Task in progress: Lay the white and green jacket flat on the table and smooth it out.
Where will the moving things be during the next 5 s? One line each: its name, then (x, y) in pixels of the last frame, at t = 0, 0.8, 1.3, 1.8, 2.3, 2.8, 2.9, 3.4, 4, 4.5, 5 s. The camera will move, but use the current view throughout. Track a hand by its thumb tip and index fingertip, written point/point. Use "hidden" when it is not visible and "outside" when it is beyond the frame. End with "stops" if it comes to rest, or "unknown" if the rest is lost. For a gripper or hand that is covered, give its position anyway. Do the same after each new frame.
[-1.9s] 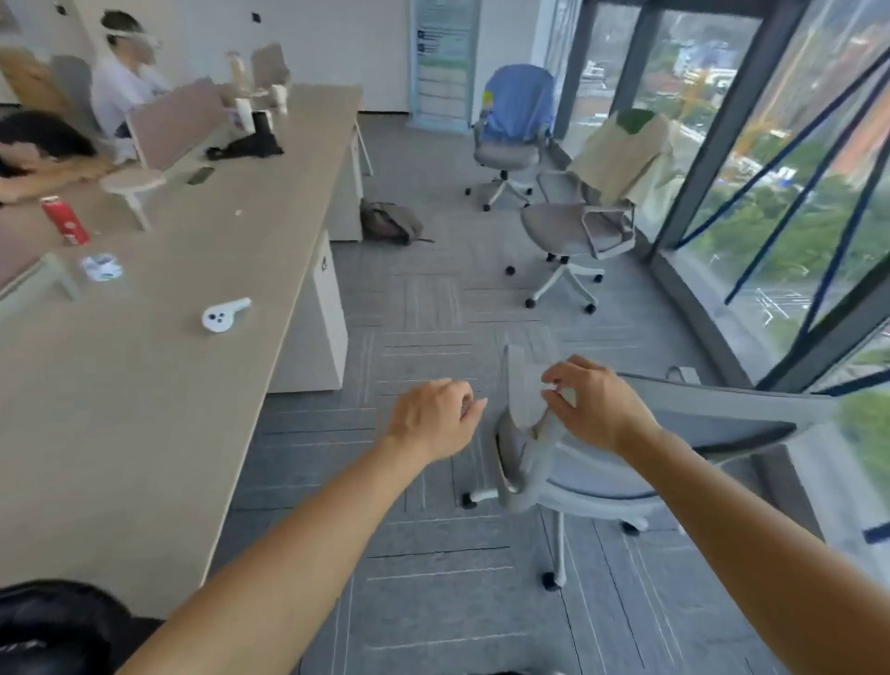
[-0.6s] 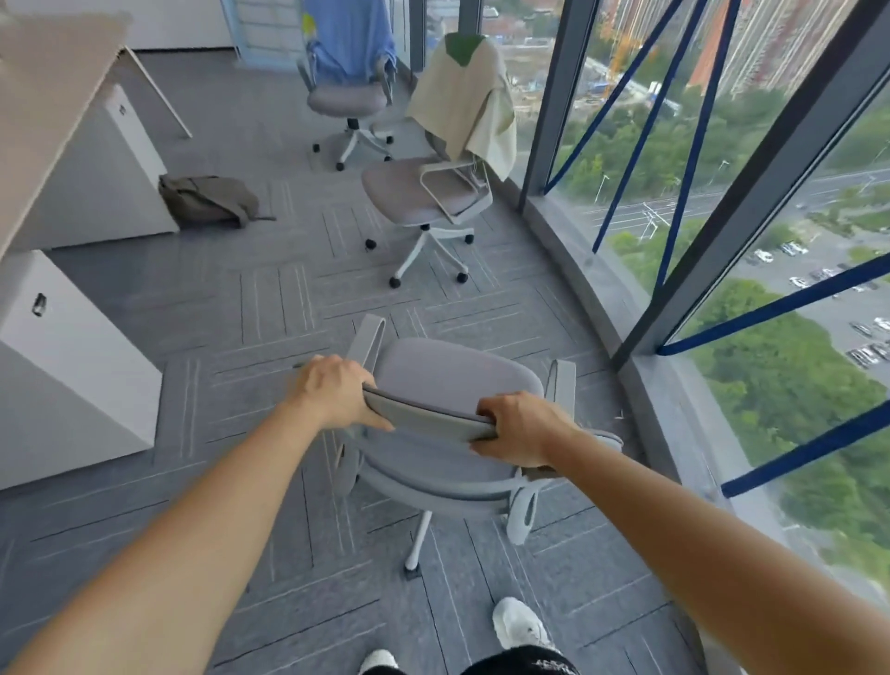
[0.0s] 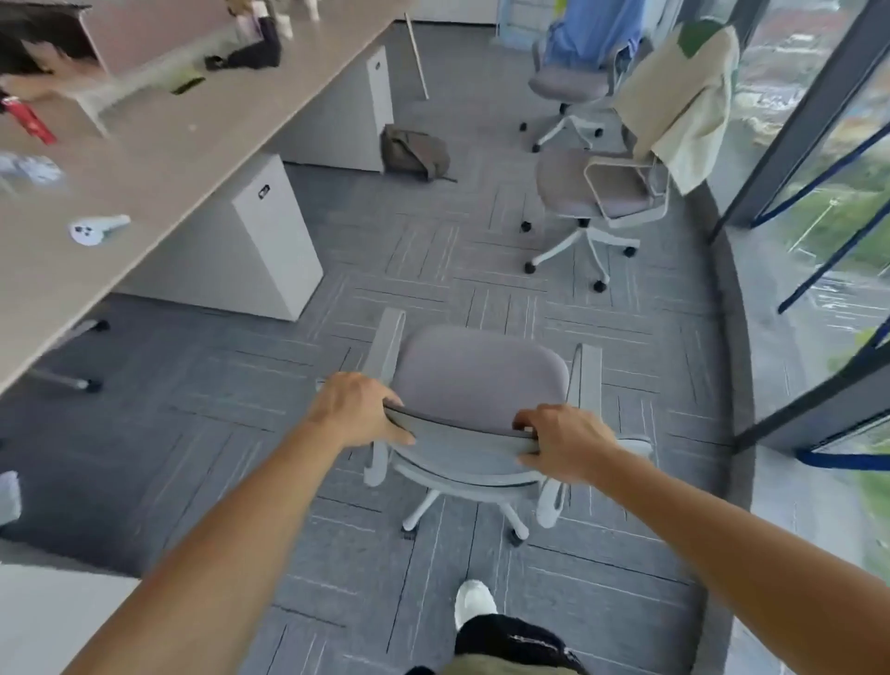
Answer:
grey mesh-back office chair: (476, 418) (413, 493) (390, 410) (255, 368) (133, 315) (65, 294) (51, 295) (30, 295) (49, 297) (64, 280) (91, 261)
left hand: (423, 441)/(404, 401) (415, 531)/(379, 509) (378, 453)/(333, 457) (243, 400)/(219, 416) (117, 342)/(98, 356) (25, 310)/(9, 325) (13, 308)/outside outside (18, 293)/outside (32, 275)/(15, 285) (61, 251)/(44, 263)
right hand: (523, 448)/(513, 428) (492, 457)/(486, 420) (432, 374)/(411, 355) (303, 335)/(300, 315) (178, 285)/(181, 276) (90, 257)/(99, 248) (75, 255)/(89, 249) (58, 253)/(72, 256) (84, 254)/(87, 231) (97, 240)/(101, 222) (118, 224)/(117, 215)

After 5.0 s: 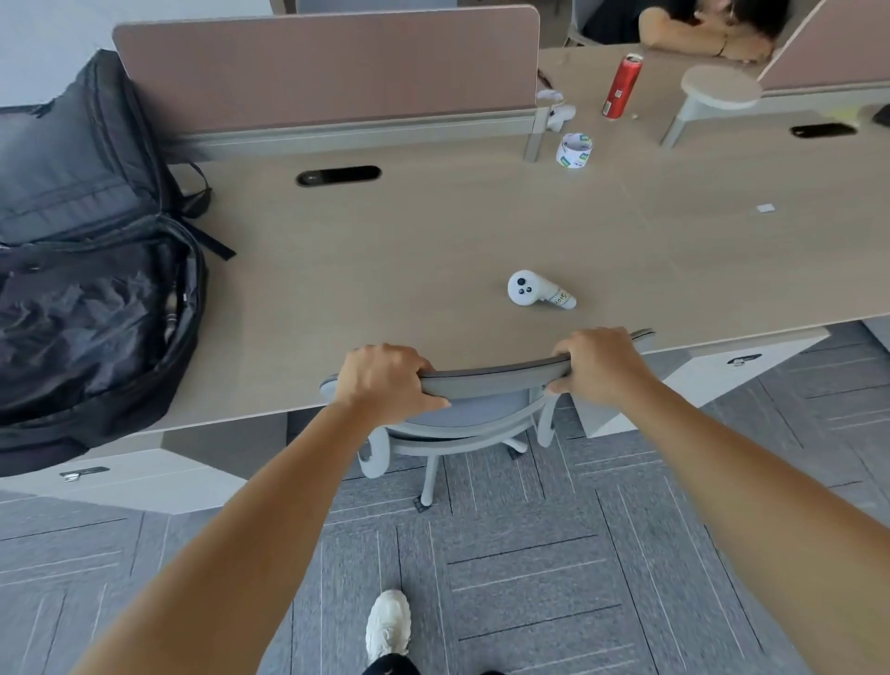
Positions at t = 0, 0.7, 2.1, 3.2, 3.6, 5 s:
grey mesh-back office chair: (466, 412) (480, 409) hidden hidden hidden (445, 386)
left hand: (450, 393)/(430, 373) (578, 373)/(578, 337) outside unknown
right hand: (541, 385)/(555, 365) (686, 391)/(698, 386) unknown

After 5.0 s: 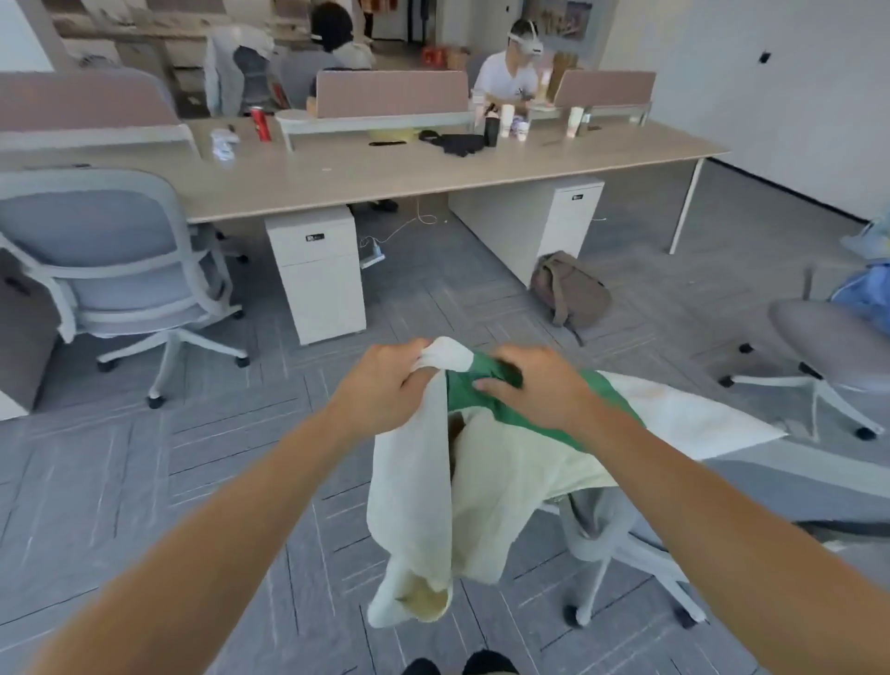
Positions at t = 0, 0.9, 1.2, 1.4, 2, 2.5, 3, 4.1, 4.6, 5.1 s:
white and green jacket: (494, 445) (332, 417) (321, 383) (328, 380) (401, 227) (387, 151) (404, 111) (382, 126) (386, 124) (389, 113)
left hand: (429, 359)/(426, 369) (207, 298)/(202, 318) (227, 335)/(192, 337) (243, 307)/(203, 333) (298, 181)/(283, 203) (333, 119)/(322, 132) (354, 65)/(346, 81) (364, 131)/(360, 132) (383, 161)/(380, 163) (365, 124)/(359, 129)
right hand: (477, 384)/(487, 382) (462, 365)/(485, 376) (436, 307)/(456, 317) (450, 373)/(456, 345) (459, 203)/(456, 206) (450, 132)/(458, 135) (446, 77)/(455, 90) (396, 123)/(396, 126) (401, 151)/(407, 150) (397, 108)/(396, 113)

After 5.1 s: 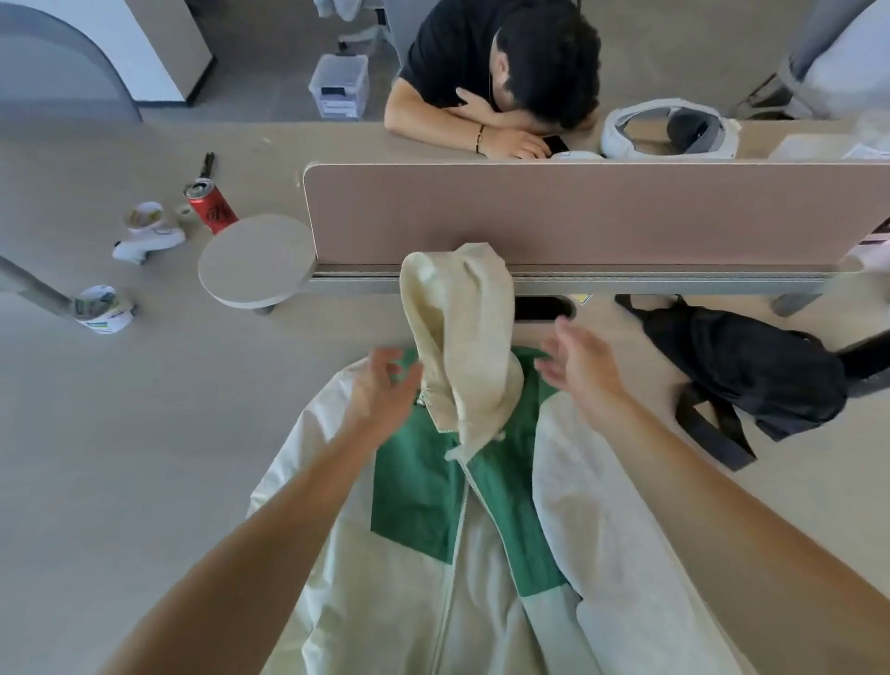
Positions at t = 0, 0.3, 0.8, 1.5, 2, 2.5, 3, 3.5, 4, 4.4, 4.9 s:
white and green jacket: (466, 515) (458, 522) (457, 541) (488, 556) (490, 563) (493, 645) outside outside outside outside (524, 611)
left hand: (420, 361)/(403, 358) (485, 498)/(482, 450) (501, 494)/(478, 461) (523, 533)/(541, 534) (535, 563)/(537, 532) (477, 648)/(515, 631) outside/(729, 674) outside outside (823, 487)/(820, 490) (704, 557)/(680, 487)
right hand: (554, 321)/(544, 336) (510, 490)/(513, 462) (608, 520)/(642, 490) (640, 535)/(661, 510) (690, 632)/(693, 615) outside outside outside outside (864, 567)/(821, 555) outside

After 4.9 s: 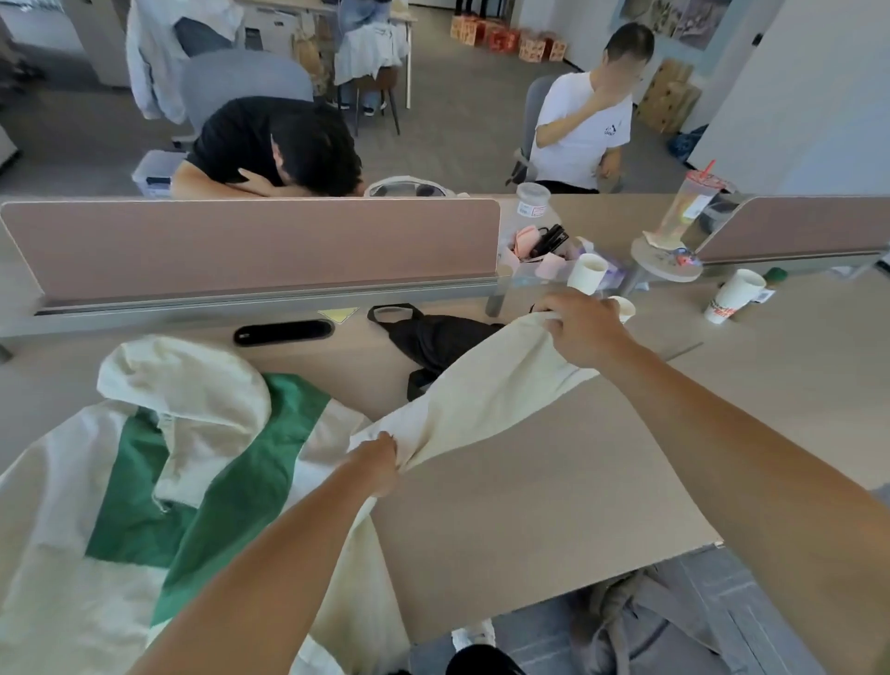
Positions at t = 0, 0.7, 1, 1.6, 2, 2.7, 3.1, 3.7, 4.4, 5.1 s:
white and green jacket: (188, 543) (301, 497) (315, 495) (347, 492) (347, 493) (323, 508) (311, 510) (296, 515) (320, 513) (317, 516)
left hand: (387, 483)/(379, 437) (439, 453)/(447, 405) (454, 468)/(452, 427) (463, 469)/(478, 415) (472, 485)/(485, 425) (496, 482)/(466, 438) (479, 500)/(434, 446) (391, 457)/(397, 441) (420, 442)/(429, 439) (411, 566)/(384, 587)
right hand: (553, 315)/(537, 310) (564, 356)/(565, 349) (548, 376)/(536, 395) (589, 371)/(585, 366) (614, 378)/(621, 380) (622, 391)/(618, 385) (517, 441)/(513, 415) (552, 451)/(549, 438) (602, 439)/(587, 430) (514, 460)/(501, 463)

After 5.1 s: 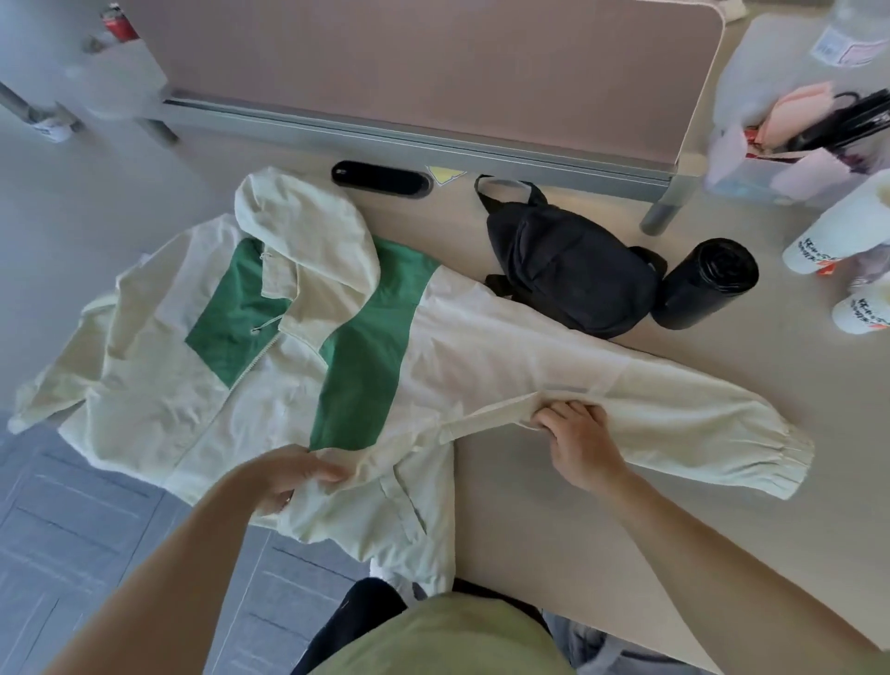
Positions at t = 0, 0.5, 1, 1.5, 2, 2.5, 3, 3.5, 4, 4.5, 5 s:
white and green jacket: (299, 390) (270, 421) (242, 445) (259, 432) (295, 398) (300, 397) (291, 382) (302, 358) (332, 337) (321, 355) (299, 339)
left hand: (354, 484)/(342, 479) (331, 521)/(346, 491) (272, 481)/(259, 406) (322, 408)/(314, 416) (313, 301)/(338, 269) (367, 310)/(348, 319) (355, 293)/(346, 283) (350, 255)/(344, 260) (376, 221)/(381, 213) (394, 319)/(387, 286) (434, 346)/(439, 308)
right hand: (553, 434)/(537, 428) (435, 464)/(440, 473) (412, 539)/(408, 549) (451, 476)/(454, 466) (419, 398)/(428, 370) (462, 403)/(489, 382) (390, 306)/(397, 298) (398, 257)/(411, 251) (384, 316)/(421, 286) (421, 308)/(448, 291) (507, 386)/(529, 359)

